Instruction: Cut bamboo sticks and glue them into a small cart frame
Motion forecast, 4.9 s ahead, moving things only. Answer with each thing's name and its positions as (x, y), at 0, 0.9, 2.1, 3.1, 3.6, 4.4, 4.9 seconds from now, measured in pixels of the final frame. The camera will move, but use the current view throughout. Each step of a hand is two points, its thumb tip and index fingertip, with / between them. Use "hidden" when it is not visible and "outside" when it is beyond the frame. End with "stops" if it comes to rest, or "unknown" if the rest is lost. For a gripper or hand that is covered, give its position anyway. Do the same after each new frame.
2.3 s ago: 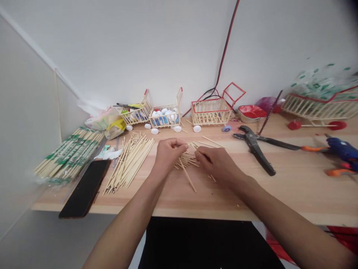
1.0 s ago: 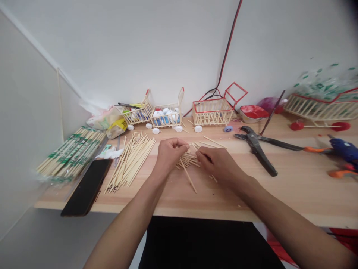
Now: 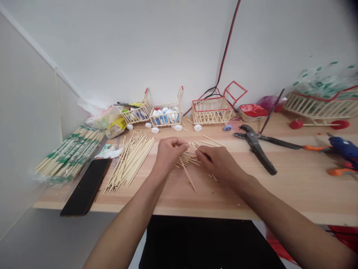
long bamboo stick: (202, 158) (204, 160) (204, 160) (204, 160) (206, 159) (208, 136) (203, 139)
short bamboo stick: (187, 143) (187, 143) (188, 144) (188, 144) (189, 142) (188, 122) (185, 126)
left hand: (190, 146)/(188, 145) (191, 145)/(188, 145) (191, 145)/(189, 145) (191, 145)/(189, 145) (191, 144)/(189, 143) (193, 123)/(192, 124) (190, 126)/(188, 127)
right hand: (198, 153)/(204, 162) (199, 150)/(201, 160) (198, 152)/(204, 162) (199, 152)/(204, 162) (200, 149)/(205, 159) (203, 130)/(210, 141) (199, 134)/(206, 144)

